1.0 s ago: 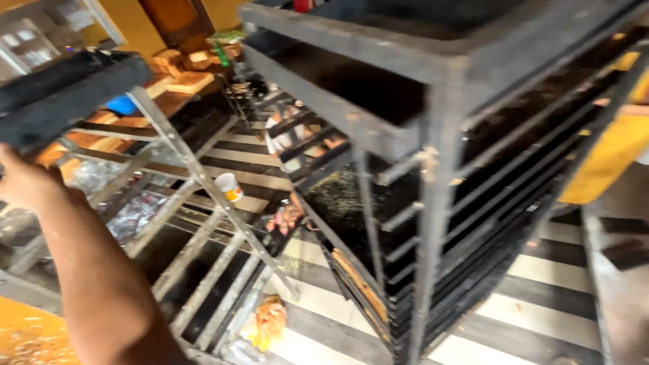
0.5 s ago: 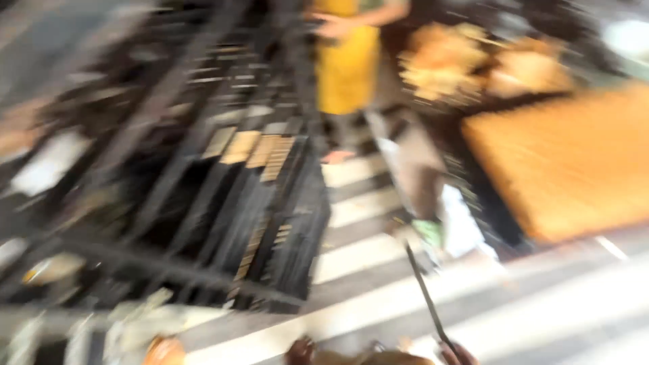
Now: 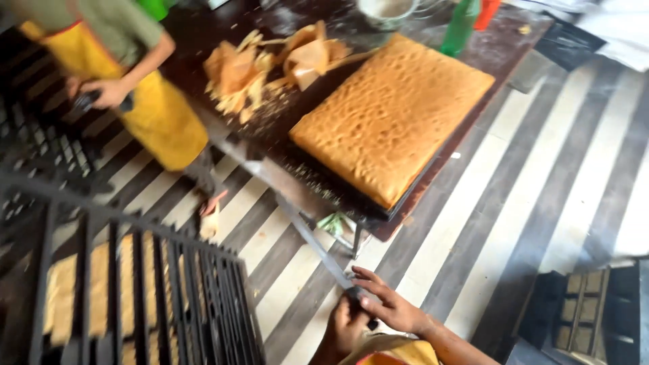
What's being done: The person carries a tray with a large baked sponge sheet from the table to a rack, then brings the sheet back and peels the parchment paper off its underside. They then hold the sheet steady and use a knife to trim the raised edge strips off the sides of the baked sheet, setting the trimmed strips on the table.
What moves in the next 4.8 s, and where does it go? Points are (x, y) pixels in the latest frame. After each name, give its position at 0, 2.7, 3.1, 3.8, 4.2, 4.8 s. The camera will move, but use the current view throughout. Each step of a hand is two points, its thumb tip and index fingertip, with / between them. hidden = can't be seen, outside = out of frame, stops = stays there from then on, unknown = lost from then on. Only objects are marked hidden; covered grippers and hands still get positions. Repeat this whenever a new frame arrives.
long knife: (327, 258) hidden (282, 147) (317, 133) (320, 110) (312, 96)
large baked sponge sheet: (393, 117) (411, 39) (383, 25) (372, 9) (354, 29) (354, 29)
flat dark baking tray: (387, 130) (406, 69) (379, 57) (377, 25) hidden hidden
right hand: (364, 302)/(352, 294) (414, 15)/(408, 6) (427, 19)/(418, 9) (397, 48)/(384, 28) (353, 101)/(333, 86) (306, 97)/(290, 87)

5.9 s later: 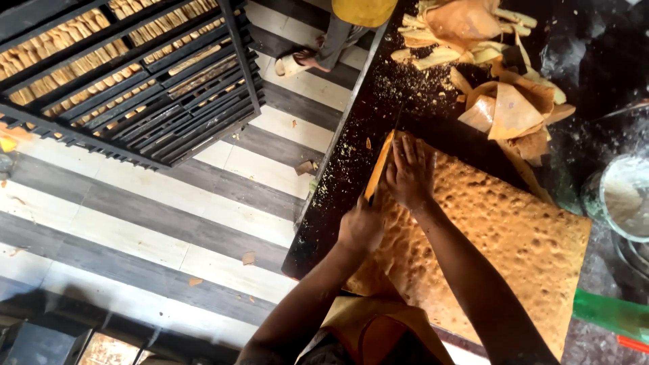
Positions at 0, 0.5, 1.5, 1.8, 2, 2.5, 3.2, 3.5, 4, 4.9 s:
long knife: (381, 172) (374, 187) (372, 204) (372, 208) (371, 206) (368, 219) (357, 258) (357, 255) (351, 268) (335, 276)
long sponge edge strip: (370, 191) (370, 191) (370, 191) (370, 191) (370, 191) (370, 191) (370, 191) (370, 191) (368, 207) (348, 199)
left hand: (372, 217)/(378, 185) (371, 236)/(367, 201) (369, 242)/(369, 208) (366, 248)/(367, 217) (366, 241)/(366, 211) (362, 258)/(363, 229) (346, 298)/(352, 265) (349, 290)/(351, 259) (344, 303)/(348, 274) (330, 303)/(332, 270)
right hand: (387, 166)/(396, 140) (379, 183)/(389, 154) (379, 195)/(386, 167) (379, 194)/(387, 166) (366, 208)/(378, 176) (371, 220)/(380, 190) (357, 278)/(371, 235) (356, 277)/(367, 237) (352, 275)/(363, 239) (344, 276)/(357, 242)

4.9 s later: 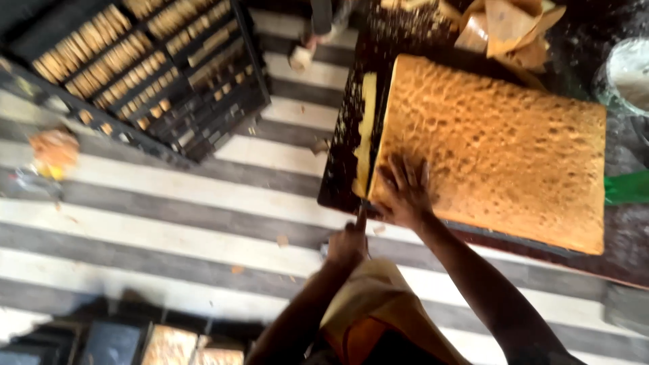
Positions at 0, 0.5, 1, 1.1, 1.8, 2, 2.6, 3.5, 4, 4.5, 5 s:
long knife: (363, 211) (367, 186) (367, 169) (373, 150) (375, 126) (381, 102) (383, 92) (381, 102) (379, 113) (386, 101) (390, 109)
left hand: (363, 237)/(360, 205) (372, 203)/(368, 172) (372, 190)/(365, 159) (380, 170)/(372, 146) (379, 149)/(373, 123) (386, 127)/(378, 103) (387, 113)/(378, 90) (383, 122)/(377, 100) (386, 137)/(378, 113) (390, 127)/(383, 106) (393, 143)/(386, 119)

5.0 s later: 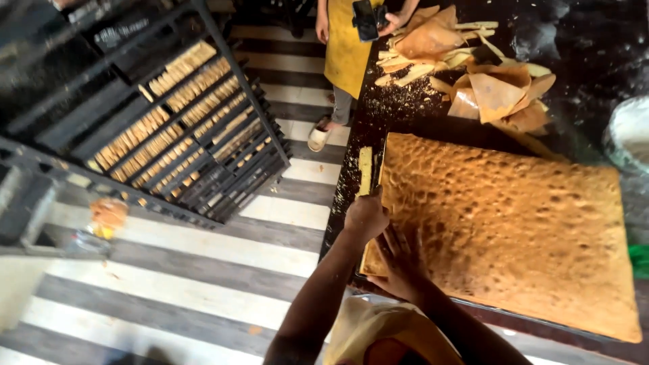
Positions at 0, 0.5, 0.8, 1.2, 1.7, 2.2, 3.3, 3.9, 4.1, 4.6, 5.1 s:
long knife: (380, 177) (380, 179) (376, 176) (376, 177) (375, 183) (371, 213) (372, 202) (368, 204) (374, 192) (366, 202) (364, 215)
left hand: (383, 209)/(378, 186) (381, 222)/(380, 204) (376, 219)/(379, 200) (376, 222)/(380, 203) (381, 224)/(380, 211) (372, 246)/(371, 220) (373, 239)/(372, 215) (369, 244)/(368, 214) (376, 241)/(378, 237) (371, 257)/(369, 245) (367, 269)/(362, 240)
right hand: (368, 278)/(375, 230) (384, 185)/(386, 164) (381, 181)/(384, 160) (381, 182)/(383, 160) (384, 188)/(389, 163) (385, 184)/(387, 161) (384, 200)/(387, 178) (382, 205)/(384, 182) stops

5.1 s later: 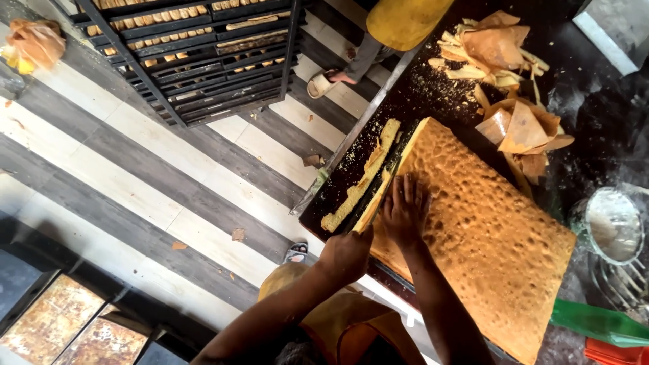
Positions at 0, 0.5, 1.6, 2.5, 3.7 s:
long knife: (384, 201) (388, 193) (378, 215) (366, 235) (352, 248)
left hand: (362, 251)/(369, 222) (363, 247)/(371, 222) (367, 254)/(368, 222) (353, 266)/(360, 234) (345, 273)/(353, 244)
right hand: (387, 197)/(399, 177) (389, 194)/(401, 174) (386, 208)/(395, 185) (384, 210)/(385, 191) (377, 225)/(394, 198)

